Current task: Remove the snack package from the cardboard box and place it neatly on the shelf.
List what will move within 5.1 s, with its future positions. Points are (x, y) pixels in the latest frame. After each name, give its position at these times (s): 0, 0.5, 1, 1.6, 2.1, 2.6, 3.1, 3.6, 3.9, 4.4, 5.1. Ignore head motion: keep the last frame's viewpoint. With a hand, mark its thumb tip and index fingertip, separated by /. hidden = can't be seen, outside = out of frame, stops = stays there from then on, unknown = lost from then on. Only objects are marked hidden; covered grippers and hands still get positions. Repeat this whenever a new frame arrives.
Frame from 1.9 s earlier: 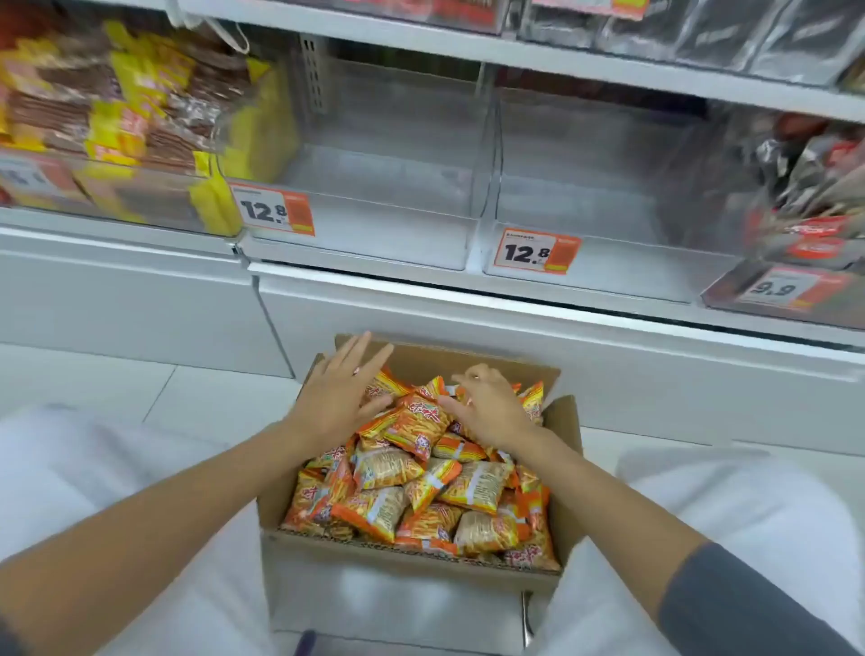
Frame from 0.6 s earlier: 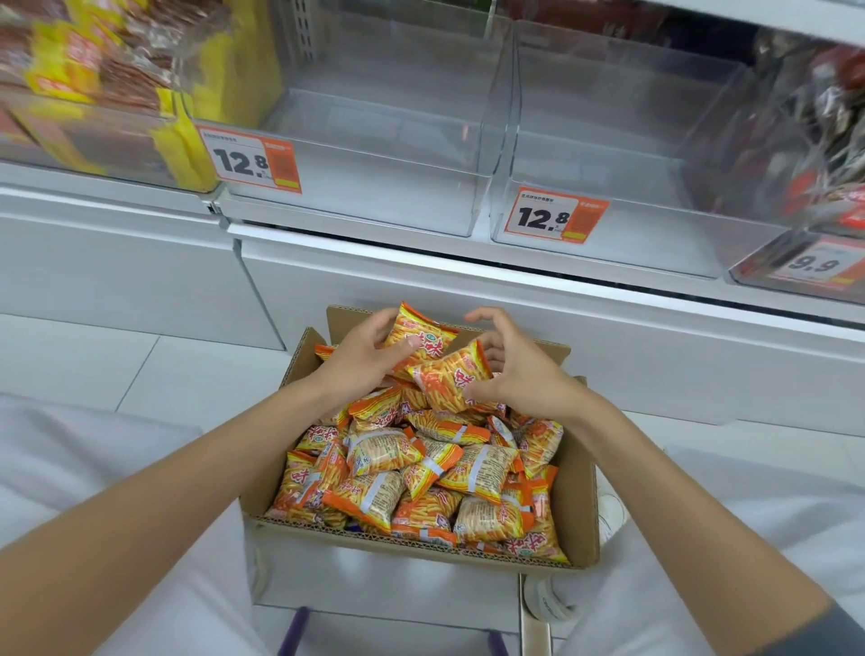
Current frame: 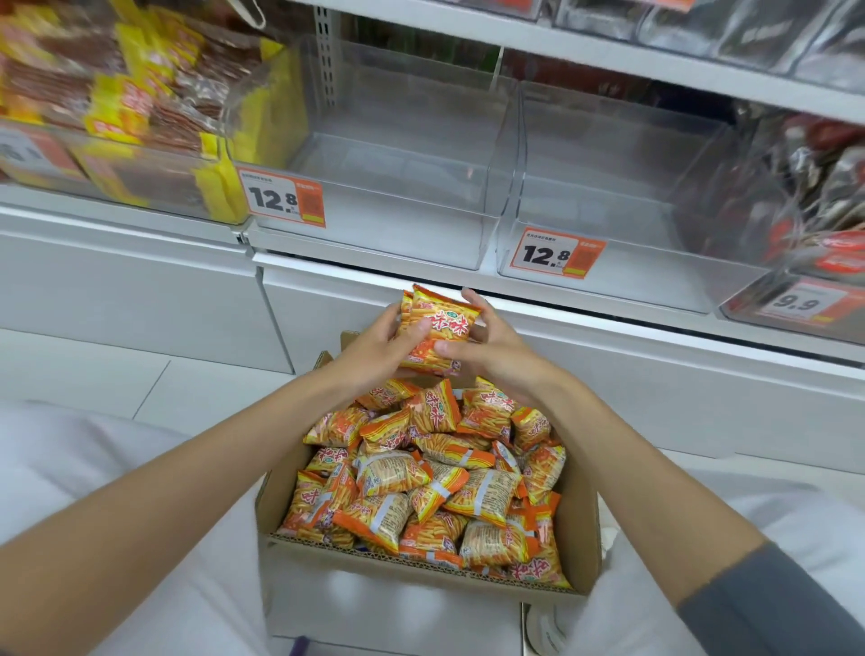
orange-yellow snack packet: (409, 311) hidden hidden (338, 106) stops
orange-yellow snack packet: (439, 331) (374, 155) (330, 138) (337, 137) (336, 140) (332, 129) stops
orange-yellow snack packet: hidden hidden hidden hidden hidden hidden (392, 393) (392, 393) (401, 395) (395, 349) (386, 337)
orange-yellow snack packet: (435, 407) (435, 407) (435, 407) (435, 407) (435, 407) (435, 407) (435, 407) (435, 407) (435, 407) (435, 407) (449, 358)
left hand: (432, 318)/(428, 304) (346, 141)/(347, 133) (249, 114)/(244, 87) (248, 114)/(243, 84) (248, 113)/(242, 81) (342, 193)/(323, 184) (402, 368)/(394, 357) (410, 371)/(408, 363) (415, 376)/(416, 368) (395, 357)/(393, 341) (386, 344)/(381, 326)
right hand: (431, 353)/(454, 299) (348, 171)/(380, 145) (308, 146)/(325, 135) (321, 136)/(354, 121) (329, 144)/(364, 123) (411, 202)/(413, 181) (487, 393)/(482, 375) (484, 412)/(480, 378) (489, 410)/(476, 388) (452, 378)/(457, 352) (459, 360)/(461, 346)

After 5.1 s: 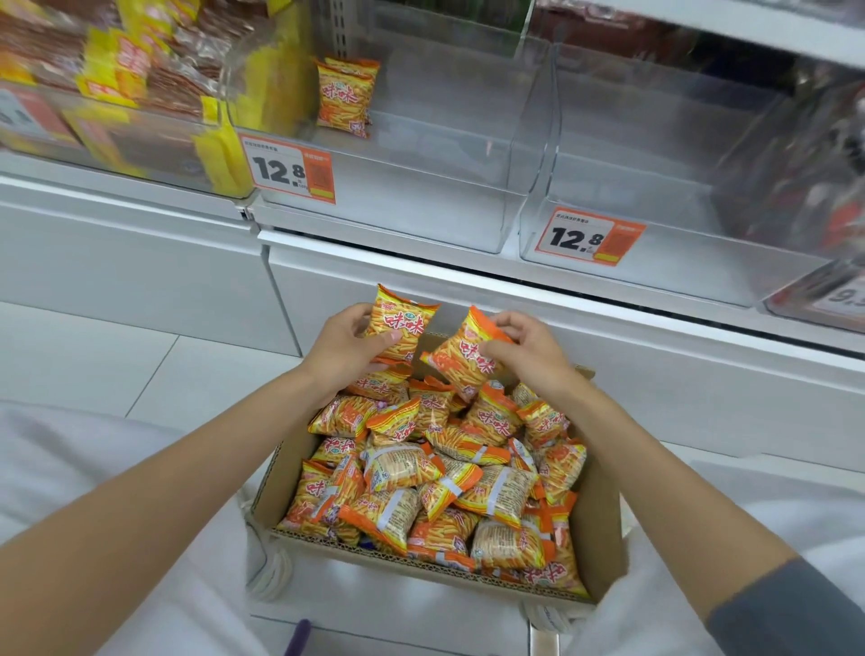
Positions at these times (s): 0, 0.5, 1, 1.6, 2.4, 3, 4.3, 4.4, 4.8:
orange-yellow snack packet: (399, 325) (400, 254) (378, 56) (331, 88) stops
orange-yellow snack packet: (466, 349) (434, 290) (382, 125) (332, 132) (330, 127) (327, 111) stops
orange-yellow snack packet: hidden hidden hidden hidden hidden hidden (452, 359) (446, 368) (368, 337)
left hand: (399, 332)/(393, 312) (419, 264)/(414, 259) (350, 72)/(358, 127) (246, 65)/(244, 47) (248, 67)/(244, 42) (327, 124)/(317, 118) (447, 372)/(430, 340) (446, 363)/(435, 323) (360, 331)/(359, 324)
right hand: (477, 351)/(478, 336) (435, 268)/(451, 231) (353, 118)/(376, 107) (297, 125)/(342, 105) (326, 138)/(341, 93) (407, 151)/(406, 132) (467, 369)/(478, 340) (458, 372)/(458, 343) (412, 423)/(404, 394)

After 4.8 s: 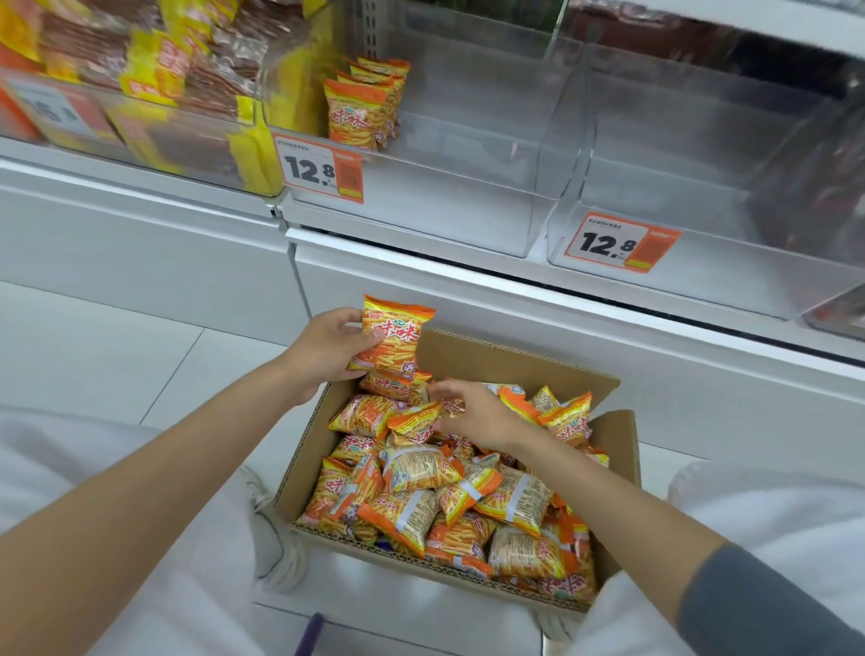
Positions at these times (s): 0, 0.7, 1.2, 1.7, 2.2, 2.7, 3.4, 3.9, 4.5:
orange-yellow snack packet: (392, 337) (442, 324) (436, 298) hidden hidden hidden (336, 110) stops
orange-yellow snack packet: hidden (482, 345) (471, 316) (424, 175) (340, 124) (335, 127) (327, 132) (334, 119) (328, 132)
left hand: (385, 331)/(383, 324) (457, 310)/(455, 303) (465, 302)/(458, 292) (414, 145)/(421, 161) (270, 85)/(261, 69) (274, 88)/(266, 75) stops
right hand: (432, 425)/(424, 395) (504, 325)/(499, 324) (471, 320)/(476, 302) (412, 179)/(425, 158) (341, 155)/(351, 125) (344, 129)/(350, 110) (333, 130)/(349, 115) (354, 121)/(364, 111) (343, 131)/(357, 114)

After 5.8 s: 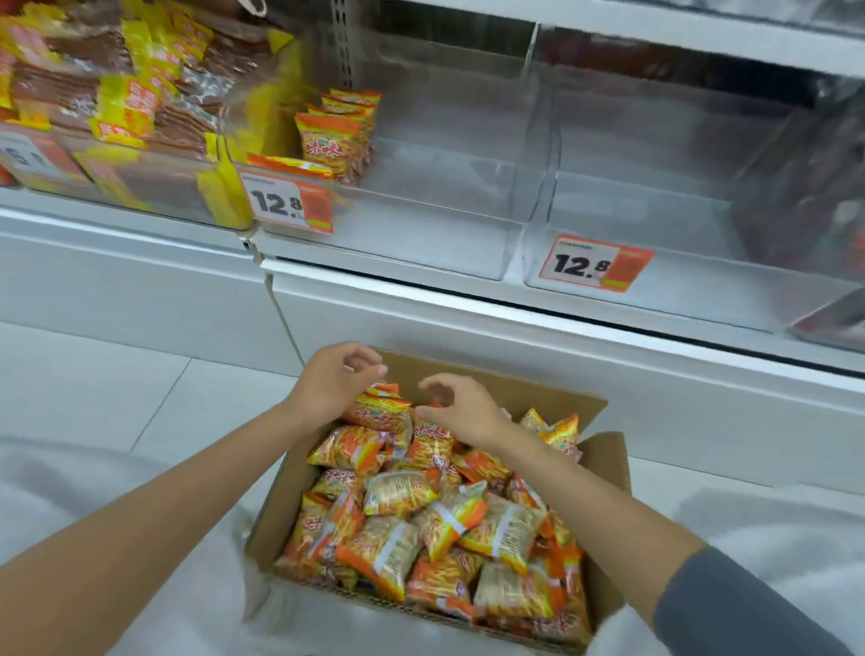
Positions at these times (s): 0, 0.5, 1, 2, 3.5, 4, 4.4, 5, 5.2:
orange-yellow snack packet: (380, 410) (410, 375) (373, 383) (345, 286) (376, 114) (299, 129) (302, 150) (311, 158) (313, 157)
orange-yellow snack packet: (431, 444) (431, 444) (425, 445) (380, 259) (401, 117) (328, 138) (380, 129) (406, 150) (411, 156)
left hand: (385, 367)/(381, 365) (405, 392)/(399, 360) (375, 399)/(360, 370) (374, 258)/(378, 267) (316, 157)/(318, 131) (278, 114)/(298, 81) (296, 156)/(318, 133) (307, 170)/(309, 160) (306, 170)/(312, 160)
right hand: (412, 411)/(416, 388) (432, 373)/(430, 377) (424, 441)/(434, 442) (402, 248)/(394, 219) (394, 138)/(398, 135) (327, 156)/(329, 148) (384, 136)/(381, 140) (401, 159)/(413, 156) (404, 168)/(418, 162)

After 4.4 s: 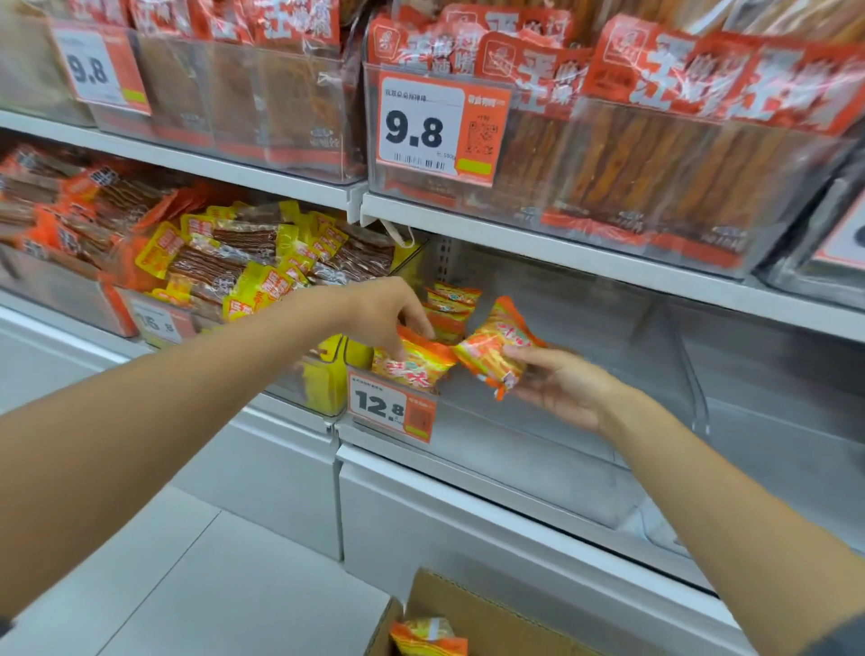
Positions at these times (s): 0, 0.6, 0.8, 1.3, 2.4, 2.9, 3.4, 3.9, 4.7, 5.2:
orange-yellow snack packet: (499, 348) (517, 363) (519, 366) (515, 319) (500, 314) stops
left hand: (408, 360)/(431, 337) (415, 373)/(414, 358) (415, 373)/(417, 358) (431, 331)/(443, 331) (422, 338)/(434, 329) (399, 356)/(407, 352) (402, 318)/(396, 331) (350, 334)/(351, 315) (537, 496)/(534, 493) outside
right hand: (503, 356)/(490, 347) (511, 372)/(516, 362) (510, 378)/(519, 365) (501, 332)/(533, 315) (494, 358)/(504, 334) (426, 364)/(434, 345) (438, 352)/(450, 332) (405, 344)/(404, 340) (570, 518)/(563, 505) outside

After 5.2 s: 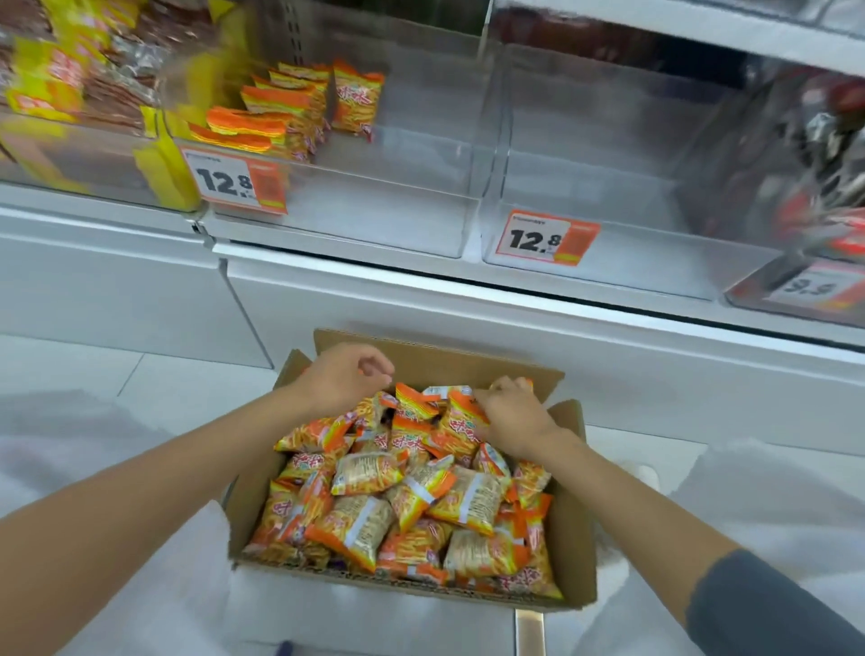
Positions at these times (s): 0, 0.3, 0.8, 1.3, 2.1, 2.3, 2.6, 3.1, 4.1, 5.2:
orange-yellow snack packet: (462, 421) (423, 389) (342, 355) (379, 369) (320, 120) (335, 96) (348, 76) (343, 84) (351, 85) (351, 85)
orange-yellow snack packet: (368, 472) (368, 472) (368, 470) (414, 389) (373, 117) (370, 88) (351, 119) (346, 129) (340, 125) (340, 125)
orange-yellow snack packet: (327, 378) (327, 378) (327, 378) (327, 378) (327, 378) (327, 378) (327, 378) (327, 378) (327, 378) (381, 390)
left hand: (391, 376)/(394, 375) (421, 400)/(412, 363) (359, 370)/(352, 353) (418, 399)/(411, 364) (322, 73)/(331, 148) (307, 76)/(301, 89) (296, 124)/(296, 124) (299, 124)/(296, 109) (390, 313)/(380, 318) (387, 389)/(368, 350)
right hand: (474, 429)/(477, 401) (433, 395)/(424, 374) (392, 487)/(368, 442) (399, 362)/(413, 341) (355, 138)/(369, 113) (358, 98)/(371, 83) (329, 134)/(352, 108) (341, 129)/(350, 92) (460, 349)/(446, 343) (436, 508)/(408, 459)

